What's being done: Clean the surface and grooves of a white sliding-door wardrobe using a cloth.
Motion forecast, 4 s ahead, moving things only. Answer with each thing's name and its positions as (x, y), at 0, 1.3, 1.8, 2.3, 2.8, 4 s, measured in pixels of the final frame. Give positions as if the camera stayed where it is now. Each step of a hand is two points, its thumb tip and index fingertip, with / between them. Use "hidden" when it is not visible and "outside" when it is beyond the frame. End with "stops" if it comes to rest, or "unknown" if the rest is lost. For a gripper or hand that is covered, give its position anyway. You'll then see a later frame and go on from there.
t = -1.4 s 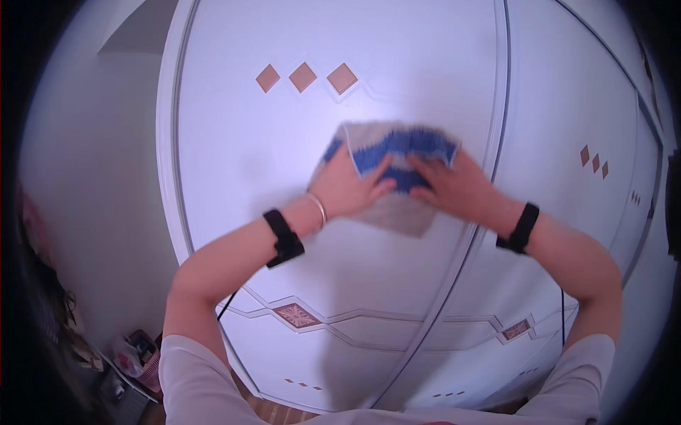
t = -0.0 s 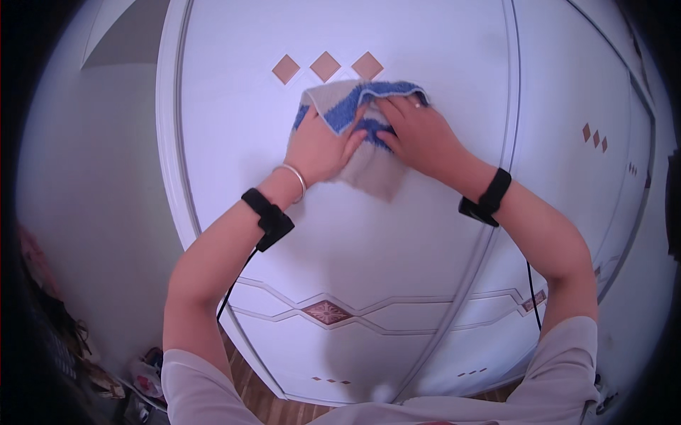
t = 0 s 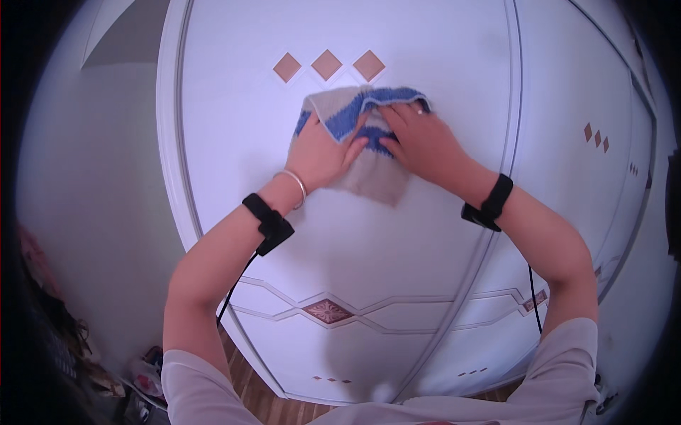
blue and beige striped cloth: (366, 135) (334, 137) (408, 75) (397, 94) (390, 60) outside
left hand: (366, 142)/(369, 107) (325, 141)/(325, 103) (400, 80)/(395, 58) (389, 109)/(383, 82) (385, 50)/(381, 31) outside
right hand: (385, 142)/(384, 108) (361, 144)/(345, 112) (437, 73)/(434, 49) (423, 95)/(418, 62) (410, 68)/(402, 34) outside

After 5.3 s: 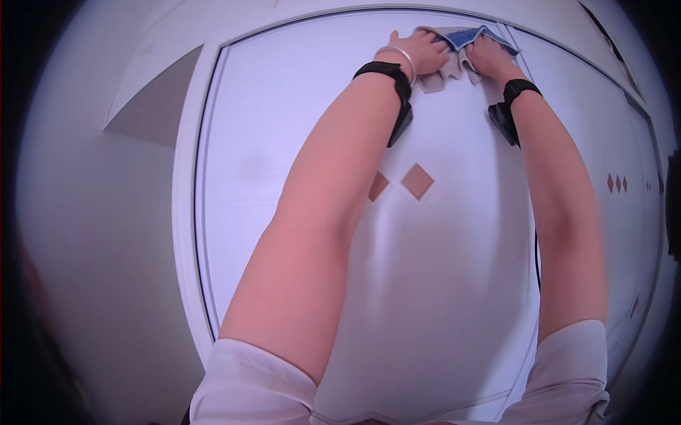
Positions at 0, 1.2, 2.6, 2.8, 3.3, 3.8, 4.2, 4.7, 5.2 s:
blue and beige striped cloth: (460, 51) (302, 47) (305, 47) (307, 53) (290, 151) (268, 208) (304, 108) (315, 198) (334, 160)
left hand: (448, 58)/(447, 43) (290, 78)/(286, 68) (299, 122)/(294, 81) (293, 122)/(290, 84) (276, 184)/(282, 166) (264, 211)/(263, 197) (287, 165)/(289, 147) (286, 195)/(286, 196) (297, 108)/(298, 90)
right hand: (466, 43)/(474, 36) (303, 41)/(309, 24) (314, 31)/(320, 18) (313, 52)/(318, 34) (303, 168)/(291, 128) (277, 197)/(265, 177) (319, 102)/(326, 63) (325, 192)/(304, 121) (306, 94)/(327, 74)

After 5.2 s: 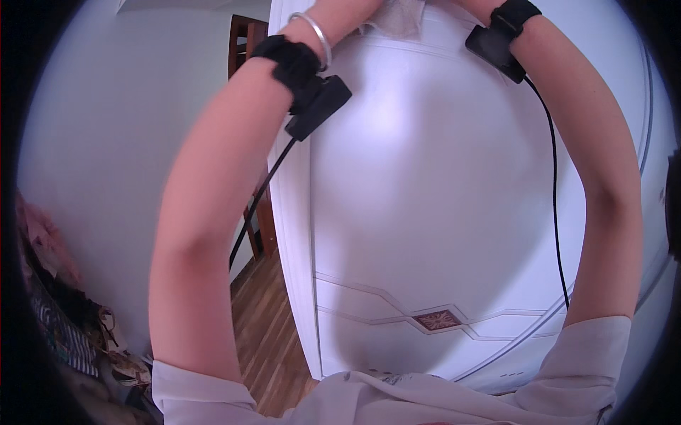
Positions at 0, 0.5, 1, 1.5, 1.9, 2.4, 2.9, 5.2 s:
blue and beige striped cloth: (395, 16) (380, 72) (366, 155) (365, 69) (333, 171) (499, 93) (470, 76) (423, 306)
left hand: outside (384, 90)/(363, 43) (373, 179)/(347, 139) (354, 94)/(336, 46) (333, 188)/(314, 156) (498, 100)/(490, 74) (461, 78)/(452, 38) (417, 314)/(420, 292)
right hand: outside (392, 69)/(379, 33) (377, 158)/(362, 129) (371, 40)/(365, 25) (348, 175)/(339, 153) (515, 95)/(513, 66) (485, 73)/(483, 40) (446, 316)/(442, 305)

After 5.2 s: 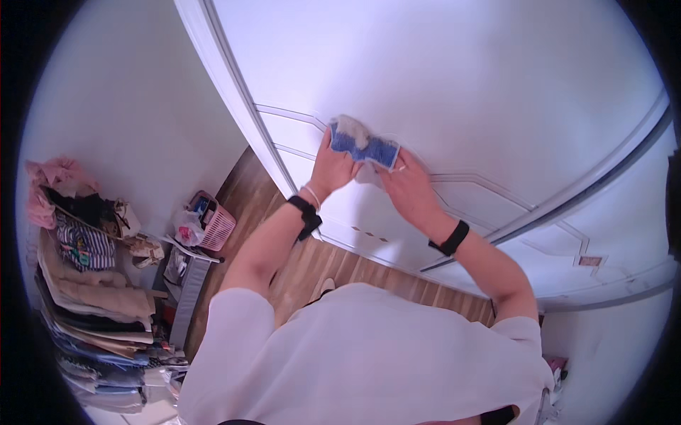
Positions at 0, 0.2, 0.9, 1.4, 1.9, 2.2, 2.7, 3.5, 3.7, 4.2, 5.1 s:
blue and beige striped cloth: (363, 148) (345, 120) (312, 167) (311, 170) (317, 190) (322, 205) (330, 201) (339, 195) (339, 193) (348, 191) (344, 205)
left hand: (362, 159)/(366, 132) (334, 123)/(338, 110) (305, 159)/(303, 156) (299, 162)/(296, 167) (313, 182)/(322, 184) (326, 197)/(343, 198) (324, 192)/(341, 192) (321, 183)/(327, 183) (323, 189)/(325, 185) (323, 184)/(314, 176) (338, 194)/(340, 192)
right hand: (385, 165)/(379, 149) (364, 150)/(362, 133) (320, 172)/(322, 160) (318, 186)/(318, 168) (346, 188)/(339, 188) (347, 204)/(341, 205) (348, 220)/(346, 220) (360, 202)/(354, 196) (354, 200)/(350, 194) (351, 197)/(353, 192) (356, 206)/(359, 201)

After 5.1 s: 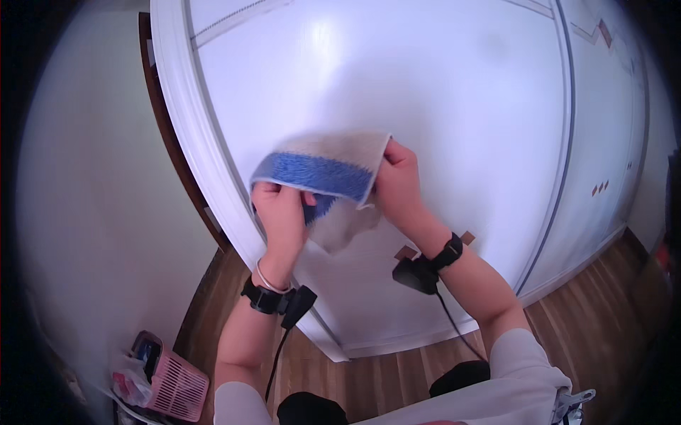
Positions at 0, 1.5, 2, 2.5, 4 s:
blue and beige striped cloth: (325, 183) (342, 68) (358, 184) (337, 134) (391, 186)
left hand: (302, 164)/(305, 162) (331, 57)/(314, 24) (353, 199)/(335, 163) (306, 85)/(285, 56) (382, 193)/(372, 160)
right hand: (355, 153)/(355, 141) (348, 57)/(346, 22) (368, 197)/(360, 166) (330, 69)/(324, 32) (407, 199)/(400, 168)

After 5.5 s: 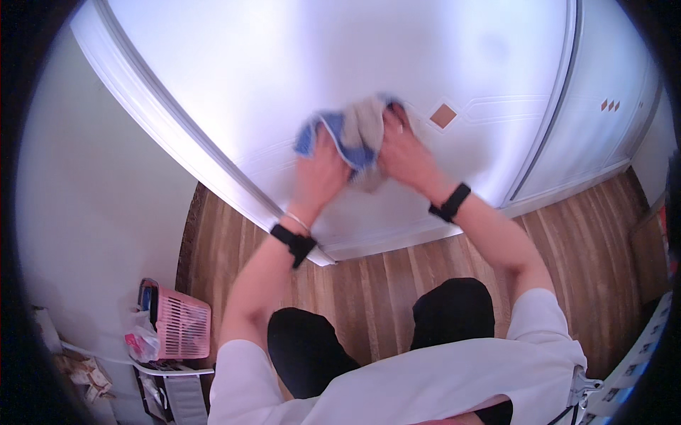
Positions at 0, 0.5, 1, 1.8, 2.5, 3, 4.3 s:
blue and beige striped cloth: (356, 138) (267, 118) (324, 214) (471, 106) (318, 199) (329, 191) (311, 185)
left hand: (352, 157)/(345, 124) (266, 124)/(237, 102) (333, 221)/(297, 205) (461, 125)/(470, 107) (330, 210)/(312, 189) (336, 204)/(322, 182) (321, 199)/(307, 175)
right hand: (373, 149)/(356, 118) (284, 116)/(264, 98) (352, 217)/(333, 210) (461, 130)/(479, 117) (341, 211)/(324, 197) (342, 204)/(329, 188) (327, 200)/(312, 179)

